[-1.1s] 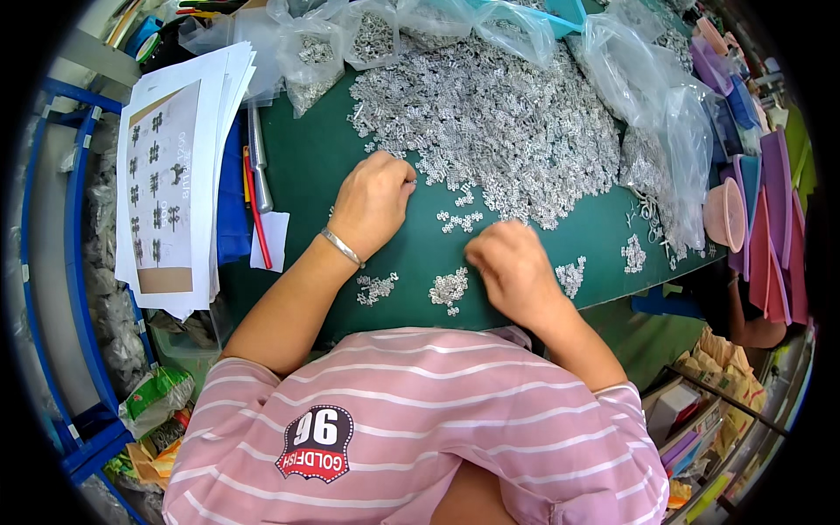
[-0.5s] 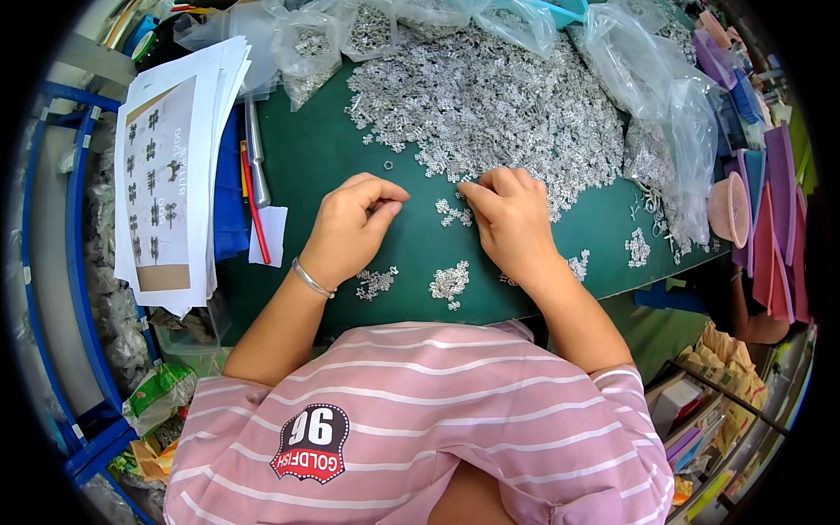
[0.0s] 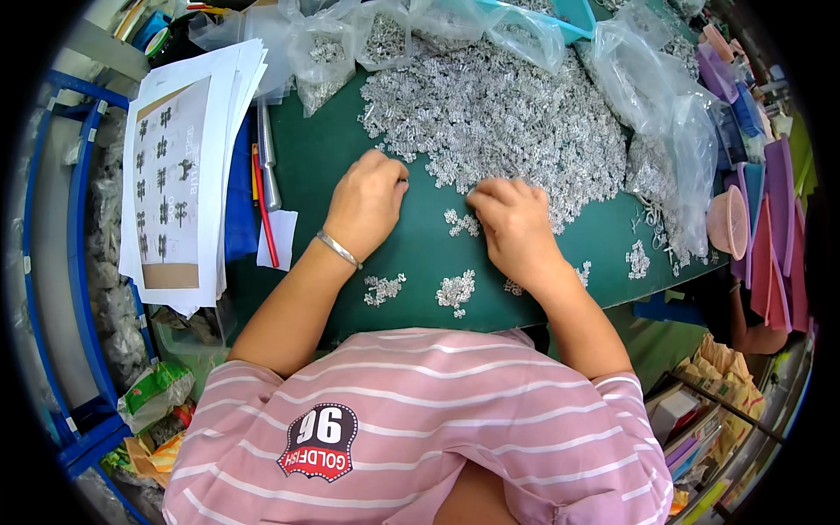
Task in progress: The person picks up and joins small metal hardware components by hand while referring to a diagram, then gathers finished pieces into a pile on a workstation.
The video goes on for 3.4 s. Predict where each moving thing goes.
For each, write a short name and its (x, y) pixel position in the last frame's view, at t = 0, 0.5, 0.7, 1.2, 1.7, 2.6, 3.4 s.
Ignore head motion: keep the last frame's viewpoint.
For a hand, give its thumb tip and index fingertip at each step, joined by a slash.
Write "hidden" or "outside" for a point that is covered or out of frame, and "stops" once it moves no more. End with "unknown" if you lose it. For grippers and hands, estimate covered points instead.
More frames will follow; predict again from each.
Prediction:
left hand: (397, 182)/(399, 173) (424, 169)/(424, 162) (401, 98)/(403, 90) (363, 115)/(365, 98) (344, 181)/(350, 165) (412, 223)/(423, 216) (412, 224)/(422, 215)
right hand: (485, 214)/(474, 204) (475, 207)/(476, 204) (475, 206)/(472, 202) (476, 206)/(479, 204) (540, 243)/(539, 238) (516, 224)/(518, 219) (515, 233)/(515, 226)

